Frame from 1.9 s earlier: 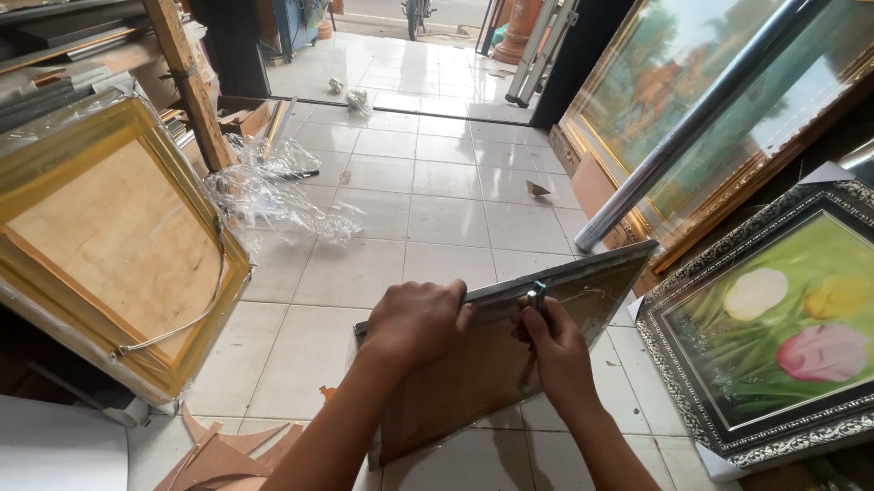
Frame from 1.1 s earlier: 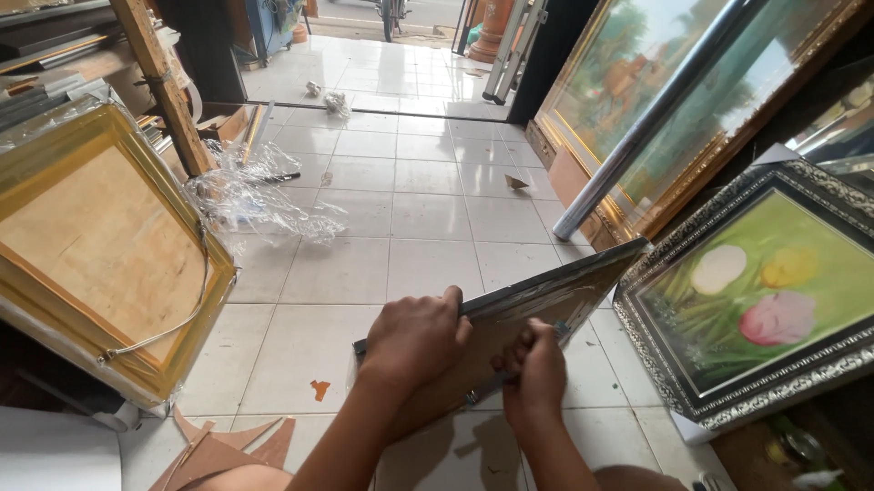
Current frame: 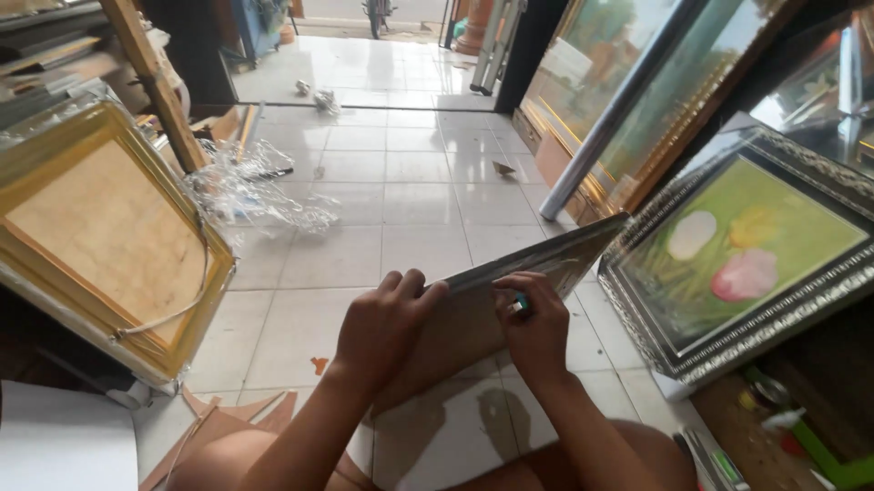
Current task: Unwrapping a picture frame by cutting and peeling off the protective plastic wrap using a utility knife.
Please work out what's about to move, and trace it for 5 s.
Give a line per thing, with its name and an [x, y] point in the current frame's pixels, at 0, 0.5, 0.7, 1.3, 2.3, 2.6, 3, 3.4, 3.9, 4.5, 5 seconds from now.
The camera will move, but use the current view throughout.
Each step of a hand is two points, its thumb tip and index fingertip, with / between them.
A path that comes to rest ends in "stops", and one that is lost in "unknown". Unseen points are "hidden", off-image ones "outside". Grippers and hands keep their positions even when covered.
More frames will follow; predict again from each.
plastic-wrapped dark picture frame: [478, 322] [461, 284] [461, 280] [461, 288] [454, 284] [453, 286] [457, 288] stops
blue-tipped metal hand tool: [520, 306] [469, 286] [469, 288] [458, 282] [480, 295] [469, 251] [463, 269] [462, 268] [463, 267] [471, 270] [470, 275]
left hand: [426, 302]/[433, 294] [398, 258]/[419, 264] [398, 259]/[419, 266] [438, 250]/[419, 264] [426, 250]/[413, 255] [426, 253]/[413, 256] [427, 256]/[422, 250] [426, 255]/[423, 247] [423, 257]/[422, 249] stops
right hand: [499, 293]/[493, 284] [455, 264]/[448, 262] [458, 264]/[450, 266] [452, 256]/[443, 262] [480, 247]/[484, 264] [463, 252]/[456, 254] [456, 266]/[456, 272] [452, 262]/[456, 272] [450, 260]/[455, 271] [461, 266]/[469, 273] [461, 272]/[470, 273]

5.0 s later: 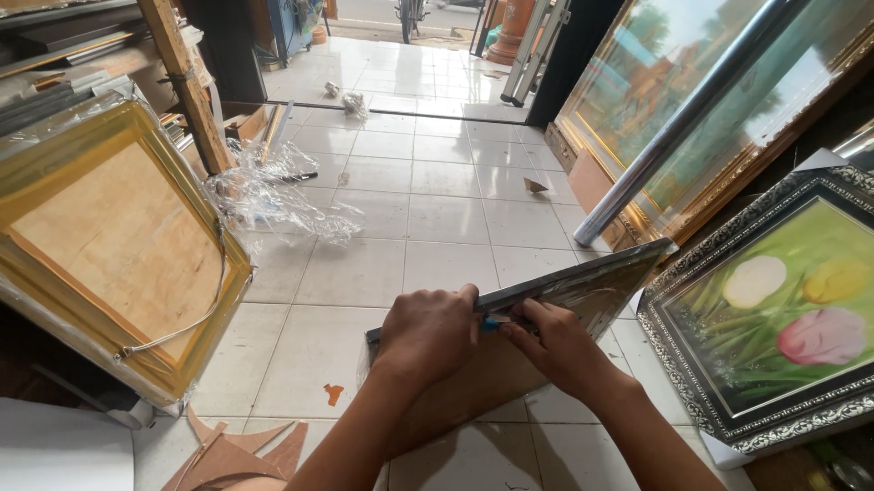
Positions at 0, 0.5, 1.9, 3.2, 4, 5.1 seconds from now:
plastic-wrapped dark picture frame: [505, 352] [506, 351] [496, 336] [495, 348] [464, 325] [478, 342]
blue-tipped metal hand tool: [513, 329] [511, 324] [568, 425] hidden hidden hidden
left hand: [463, 317]/[463, 304] [483, 324]/[466, 307] [464, 283]/[441, 288] [378, 342]/[381, 351] [379, 307]/[382, 297] [403, 313]/[390, 315]
right hand: [503, 325]/[513, 325] [500, 320]/[513, 325] [567, 420]/[574, 427] [431, 329]/[426, 295] [400, 305]/[397, 306] [456, 339]/[441, 330]

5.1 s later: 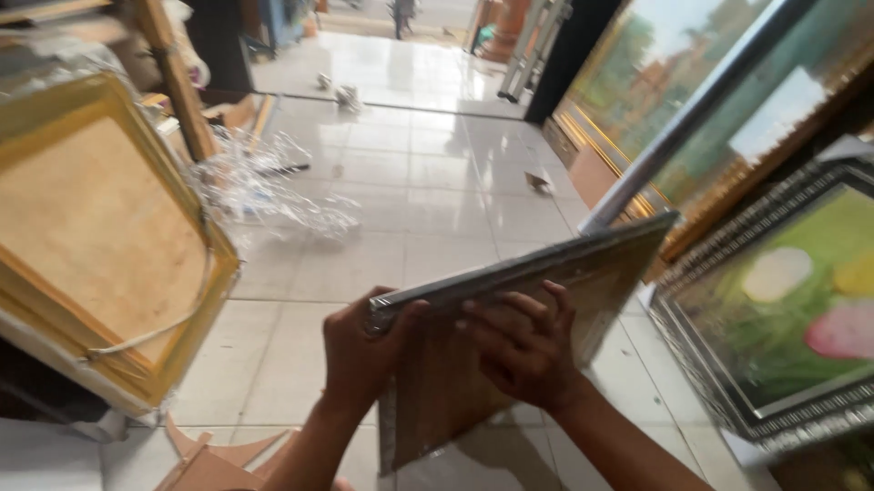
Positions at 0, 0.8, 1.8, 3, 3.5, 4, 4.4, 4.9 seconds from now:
plastic-wrapped dark picture frame: [512, 341] [535, 354] [525, 364] [514, 362] [507, 350] [530, 354] [541, 356] [542, 363]
blue-tipped metal hand tool: hidden [567, 433] [475, 372] [465, 348] [520, 383] [513, 384] [508, 339] [504, 342]
left hand: [424, 307]/[408, 310] [442, 339]/[435, 331] [441, 363]/[443, 347] [452, 359]/[426, 348] [432, 317]/[426, 269] [469, 312]/[432, 319] [471, 325]/[440, 327] [469, 333]/[458, 325]
right hand: [485, 338]/[467, 327] [559, 400]/[549, 424] [480, 373]/[482, 378] [467, 355]/[477, 368] [542, 326]/[502, 329] [522, 307]/[509, 333] [517, 339]/[511, 352] [506, 343]/[505, 348]

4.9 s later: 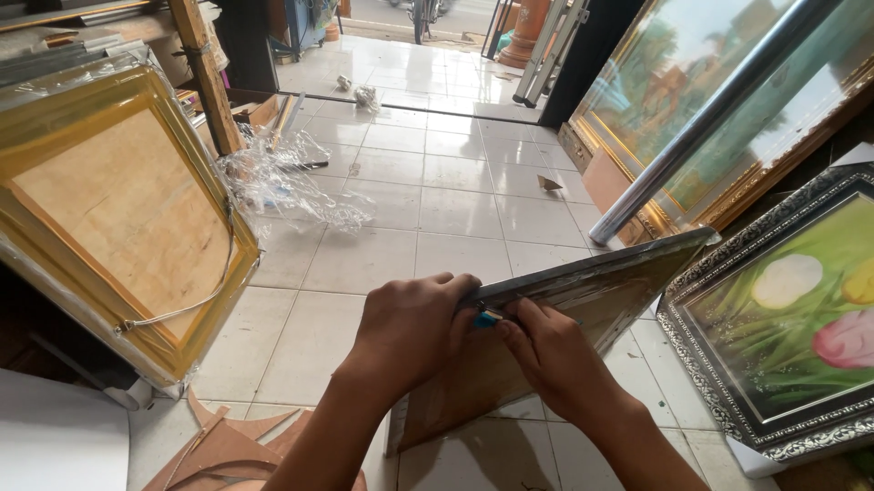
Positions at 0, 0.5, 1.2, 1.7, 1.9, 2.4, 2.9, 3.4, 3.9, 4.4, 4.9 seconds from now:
plastic-wrapped dark picture frame: [537, 344] [536, 340] [531, 338] [521, 315] [524, 310] [539, 335] [531, 339] [531, 332] [528, 334] [531, 333] [513, 318]
blue-tipped metal hand tool: [503, 325] [514, 321] [493, 298] [579, 428] [578, 441] hidden hidden hidden hidden hidden [575, 439]
left hand: [469, 314]/[460, 306] [481, 327]/[459, 313] [474, 308]/[453, 284] [452, 256]/[422, 259] [449, 254]/[419, 259] [414, 328]/[423, 258] [395, 326]/[386, 328] [382, 309]/[391, 305] [365, 306]/[374, 328] [411, 292]/[398, 286] [387, 278]/[380, 271]
right hand: [504, 324]/[504, 330] [499, 318]/[516, 335] [495, 295]/[504, 310] [587, 418]/[582, 415] [581, 431]/[587, 435] [493, 345]/[490, 340] [432, 309]/[411, 303] [410, 306]/[411, 290] [419, 297]/[407, 308] [422, 321]/[413, 310] [573, 424]/[601, 421]

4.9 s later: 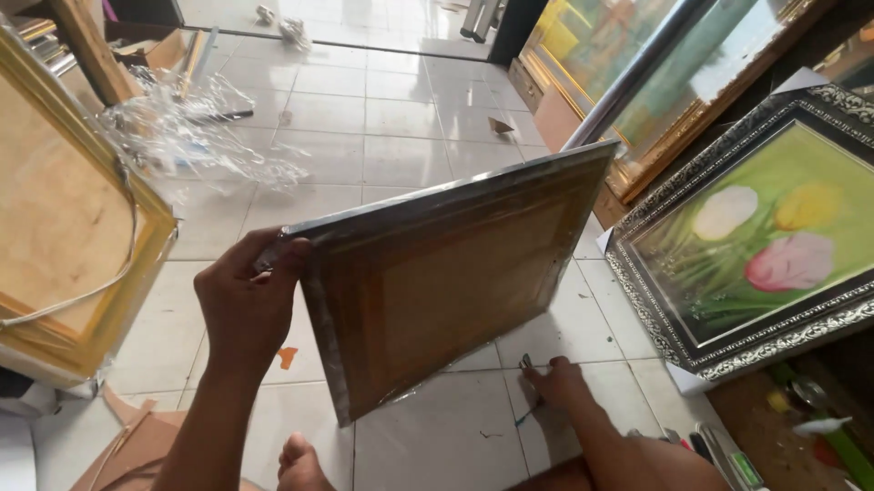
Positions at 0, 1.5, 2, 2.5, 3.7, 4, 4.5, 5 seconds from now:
plastic-wrapped dark picture frame: [453, 280] [434, 297] [435, 300] [429, 301] [423, 299] stops
blue-tipped metal hand tool: [529, 385] [340, 328] [333, 347] [313, 364] [367, 328] [334, 329] [322, 344] [316, 342]
left hand: [301, 246]/[292, 238] [305, 281]/[310, 271] [305, 282]/[310, 274] [303, 278]/[300, 289] [306, 270]/[298, 261] [298, 271]/[298, 269] [302, 274]/[283, 285] [322, 273]/[280, 277]
right hand: [526, 372]/[553, 365] [339, 301]/[322, 332] [325, 303]/[316, 331] [313, 293]/[288, 355] [358, 296]/[350, 304] [327, 291]/[312, 317] [306, 297]/[302, 340] [289, 320]/[280, 333]

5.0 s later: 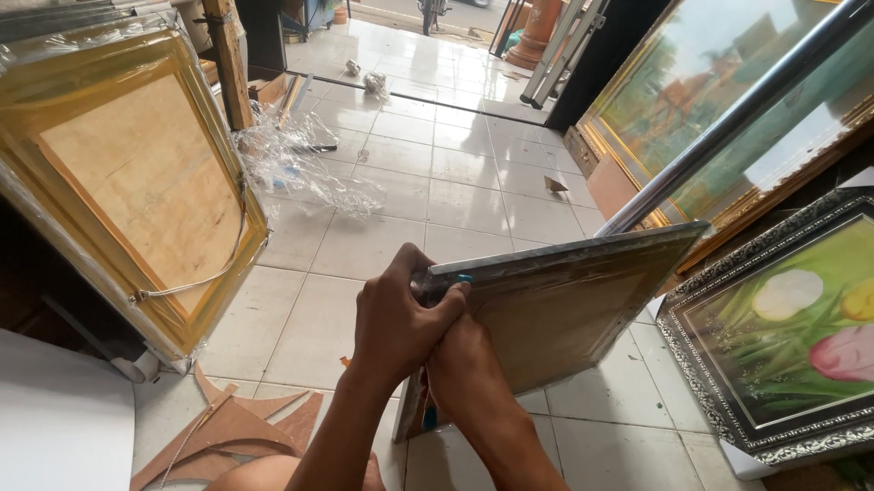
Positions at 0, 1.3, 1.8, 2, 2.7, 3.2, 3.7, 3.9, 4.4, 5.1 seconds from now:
plastic-wrapped dark picture frame: [544, 322] [520, 317] [525, 309] [532, 306] [552, 313] [539, 304] [537, 304] stops
blue-tipped metal hand tool: [444, 348] [446, 293] [473, 279] [484, 277] [485, 287] [485, 304] [483, 290] [479, 299] [479, 291] [494, 304]
left hand: [463, 289]/[427, 288] [415, 279]/[425, 262] [420, 277]/[417, 280] [441, 282]/[431, 296] [440, 279]/[456, 266] [429, 255]/[441, 244] [442, 274]/[442, 255] [439, 275]/[443, 257] [448, 280]/[434, 262] [453, 288]/[421, 289]
right hand: [425, 325]/[414, 335] [449, 286]/[451, 279] [461, 285]/[465, 275] [449, 267]/[458, 273] [451, 289]/[472, 296] [476, 290]/[479, 298] [450, 293]/[467, 269] [452, 287]/[467, 301] [469, 295]/[477, 286] [490, 293]/[483, 286]

